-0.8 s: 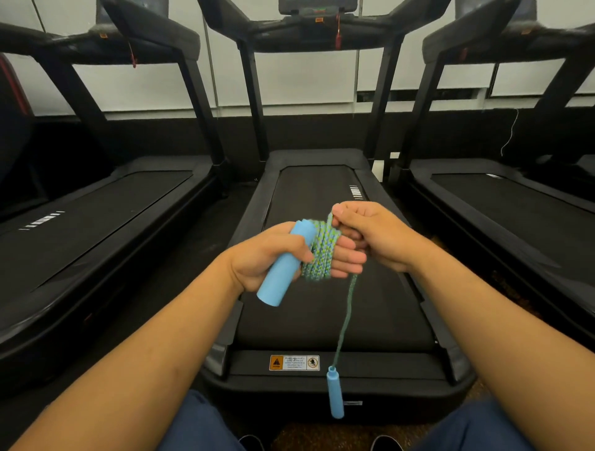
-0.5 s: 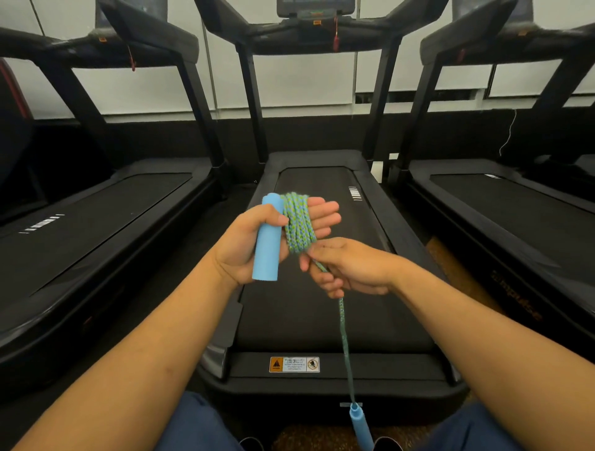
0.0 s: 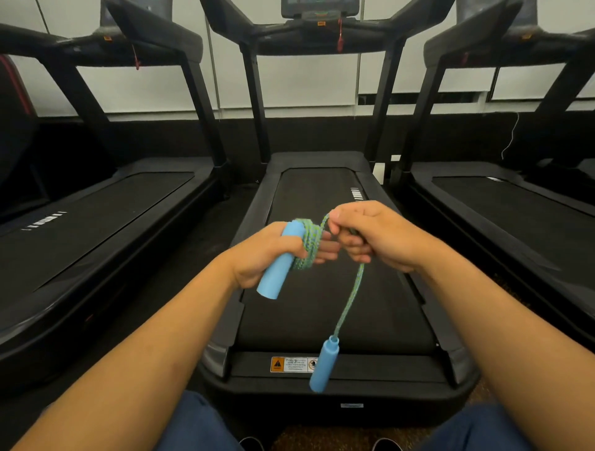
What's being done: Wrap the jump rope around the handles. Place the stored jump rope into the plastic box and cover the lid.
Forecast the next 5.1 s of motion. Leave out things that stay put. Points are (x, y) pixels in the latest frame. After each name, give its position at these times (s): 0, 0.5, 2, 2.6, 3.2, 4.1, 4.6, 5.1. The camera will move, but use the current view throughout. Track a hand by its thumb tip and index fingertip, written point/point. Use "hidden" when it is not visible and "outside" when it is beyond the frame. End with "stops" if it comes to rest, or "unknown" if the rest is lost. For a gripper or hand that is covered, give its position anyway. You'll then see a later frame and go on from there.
green jump rope with blue handles: (305, 246) (313, 237) (307, 230) (293, 239) (297, 236) (238, 247) (168, 283) (132, 356)
left hand: (305, 254)/(329, 241) (315, 239)/(334, 229) (301, 210)/(327, 200) (291, 211)/(304, 224) (304, 220)/(308, 228) (241, 234)/(243, 235) (171, 274)/(175, 273) (135, 351)/(136, 353)
right hand: (329, 215)/(336, 234) (327, 240)/(330, 252) (312, 228)/(297, 235) (307, 215)/(277, 243) (301, 217)/(299, 240) (250, 230)/(240, 240) (182, 264)/(177, 275) (147, 341)/(138, 350)

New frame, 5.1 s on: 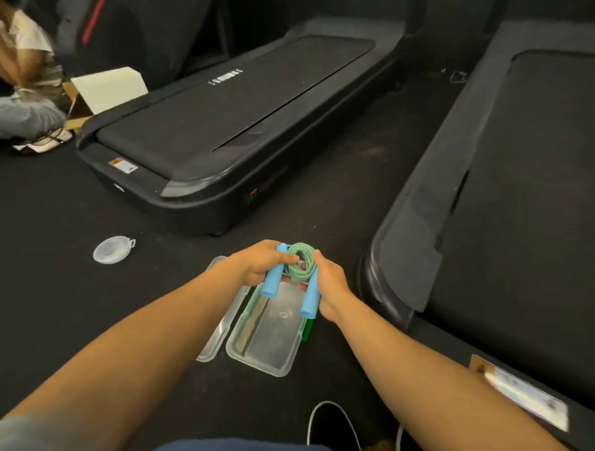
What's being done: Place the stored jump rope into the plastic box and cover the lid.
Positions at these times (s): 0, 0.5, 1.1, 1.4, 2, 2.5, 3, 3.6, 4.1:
green jump rope with blue handles: (298, 268) (281, 297) (281, 311) (290, 313) stops
clear plastic box lid: (223, 314) (223, 314) (223, 314) (223, 314) (216, 299) (229, 283) (284, 293) (285, 313) (285, 313)
left hand: (300, 261)/(299, 260) (281, 300)/(278, 295) (274, 305)/(272, 303) (269, 294)/(270, 292) (229, 322)/(225, 315) (208, 283)/(220, 279) (251, 307)/(260, 299) (250, 313)/(253, 312) (254, 315)/(252, 307)
right hand: (314, 255)/(303, 261) (294, 276)/(283, 291) (294, 285)/(287, 298) (301, 284)/(296, 294) (304, 286)/(298, 295) (299, 284)/(298, 275) (312, 302)/(306, 304) (306, 328)/(308, 324) (305, 326)/(312, 323)

